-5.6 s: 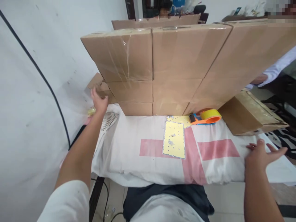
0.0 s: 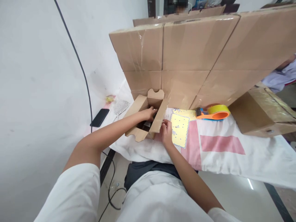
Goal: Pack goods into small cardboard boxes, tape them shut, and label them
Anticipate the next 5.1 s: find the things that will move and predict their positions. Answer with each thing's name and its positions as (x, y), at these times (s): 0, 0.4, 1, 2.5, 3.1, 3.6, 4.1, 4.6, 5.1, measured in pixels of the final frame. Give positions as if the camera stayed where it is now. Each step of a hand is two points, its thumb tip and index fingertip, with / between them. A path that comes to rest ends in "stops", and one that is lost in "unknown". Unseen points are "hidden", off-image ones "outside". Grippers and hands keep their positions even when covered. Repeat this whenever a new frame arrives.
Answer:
small brown cardboard box: (147, 117) (149, 116) (148, 115) (150, 119) (151, 120) (151, 117) (154, 115) (156, 115) (156, 115)
orange tape dispenser with yellow roll: (213, 113) (213, 113) (213, 113) (213, 113) (213, 113) (212, 111) (207, 117) (191, 119) (188, 123)
left hand: (156, 120)/(158, 113) (148, 114)/(149, 105) (136, 134)/(122, 116) (128, 114)/(135, 118) (137, 121)/(134, 111) (138, 114)/(136, 105) (143, 112)/(144, 107) (166, 125)/(167, 123) (185, 129)/(184, 132)
right hand: (164, 123)/(163, 121) (168, 121)/(166, 117) (172, 98)/(164, 97) (166, 113)/(168, 105) (165, 115)/(167, 105) (222, 108)/(218, 113) (213, 109)/(206, 113) (206, 112)/(189, 112) (202, 117)/(187, 118)

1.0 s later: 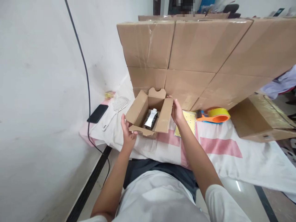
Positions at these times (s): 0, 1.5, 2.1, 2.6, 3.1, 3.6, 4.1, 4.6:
small brown cardboard box: (149, 114) (152, 119) (151, 120) (152, 116) (154, 115) (158, 114) stops
orange tape dispenser with yellow roll: (214, 116) (214, 116) (214, 116) (212, 114) (207, 120) (193, 121) (190, 124) (192, 125)
left hand: (137, 133)/(122, 114) (130, 111)/(136, 116) (138, 119)/(136, 109) (140, 112)/(137, 103) (145, 110)/(146, 105) (170, 125)/(170, 123) (186, 130)/(185, 134) (188, 136)/(188, 139)
right hand: (175, 98)/(167, 97) (169, 113)/(171, 105) (167, 115)/(170, 105) (222, 112)/(218, 117) (214, 112)/(207, 116) (209, 114)/(192, 114) (205, 119)/(189, 120) (206, 116)/(193, 121)

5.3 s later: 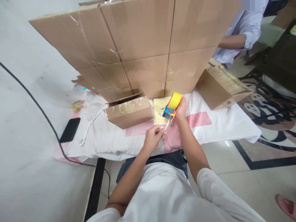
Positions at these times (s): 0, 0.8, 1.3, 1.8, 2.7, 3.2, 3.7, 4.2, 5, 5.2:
orange tape dispenser with yellow roll: (172, 107) (169, 117) (167, 125) (183, 113) (186, 105) stops
strip of clear tape: (167, 124) (165, 129) (164, 137) (159, 134) (148, 126) (171, 130) (166, 127) (127, 111) (116, 108) (111, 107)
left hand: (165, 130)/(164, 130) (166, 130)/(167, 132) (165, 138)/(166, 138) (158, 134)/(158, 133) (149, 136)/(147, 128) (120, 122)/(112, 115) (123, 127)/(126, 127) (118, 109)/(112, 96) (108, 110)/(102, 100) (106, 111)/(100, 101)

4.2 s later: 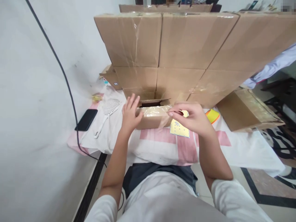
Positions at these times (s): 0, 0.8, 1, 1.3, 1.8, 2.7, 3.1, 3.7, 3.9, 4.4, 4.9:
strip of clear tape: (166, 120) (140, 110) (139, 108) (136, 109) (134, 116) (136, 112) (136, 111) (136, 109) (138, 109) hidden hidden
left hand: (142, 111)/(139, 97) (134, 111)/(129, 100) (132, 111)/(127, 100) (125, 111)/(127, 100) unknown
right hand: (169, 113)/(169, 117) (139, 103)/(142, 106) (137, 102)/(142, 105) (132, 99)/(140, 103) (127, 108)/(133, 109) (131, 104)/(136, 106) (136, 104)/(137, 106) (136, 103)/(137, 100) (138, 100)/(137, 99) (165, 116)/(170, 99) (169, 126)/(170, 113)

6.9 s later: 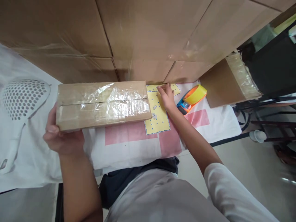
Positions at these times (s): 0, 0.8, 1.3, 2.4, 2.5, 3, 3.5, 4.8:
small brown cardboard box: (104, 106) (106, 105) (111, 105) (105, 103) (105, 103) (105, 106) hidden (130, 129)
small cartoon sticker: hidden hidden hidden (147, 89) (147, 89) (147, 89) (143, 89) (211, 185)
left hand: (52, 127)/(61, 109) (57, 124)/(62, 106) (58, 124)/(61, 105) (47, 125)/(70, 112) (47, 124)/(71, 113) (52, 129)/(64, 119) unknown
right hand: (157, 86)/(158, 89) (154, 89)/(162, 82) (160, 88)/(158, 87) (157, 118)/(154, 118) (157, 118)/(156, 117) (162, 114)/(158, 115) (147, 87)/(143, 87) (203, 176)/(198, 175)

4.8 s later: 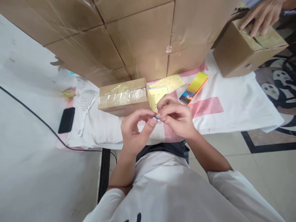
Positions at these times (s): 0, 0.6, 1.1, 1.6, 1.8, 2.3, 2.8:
small cartoon sticker: (156, 118) (154, 116) (153, 109) (150, 96) (149, 94) (148, 95) (148, 90)
left hand: (158, 121)/(157, 115) (151, 117)/(150, 118) (142, 115)/(134, 112) (115, 99)/(108, 91) (113, 99)/(108, 91) stops
right hand: (157, 118)/(157, 119) (159, 115)/(158, 116) (156, 107)/(159, 109) (150, 97)/(152, 97) (149, 95)/(149, 94) (151, 98)/(146, 97) (150, 95)/(145, 92)

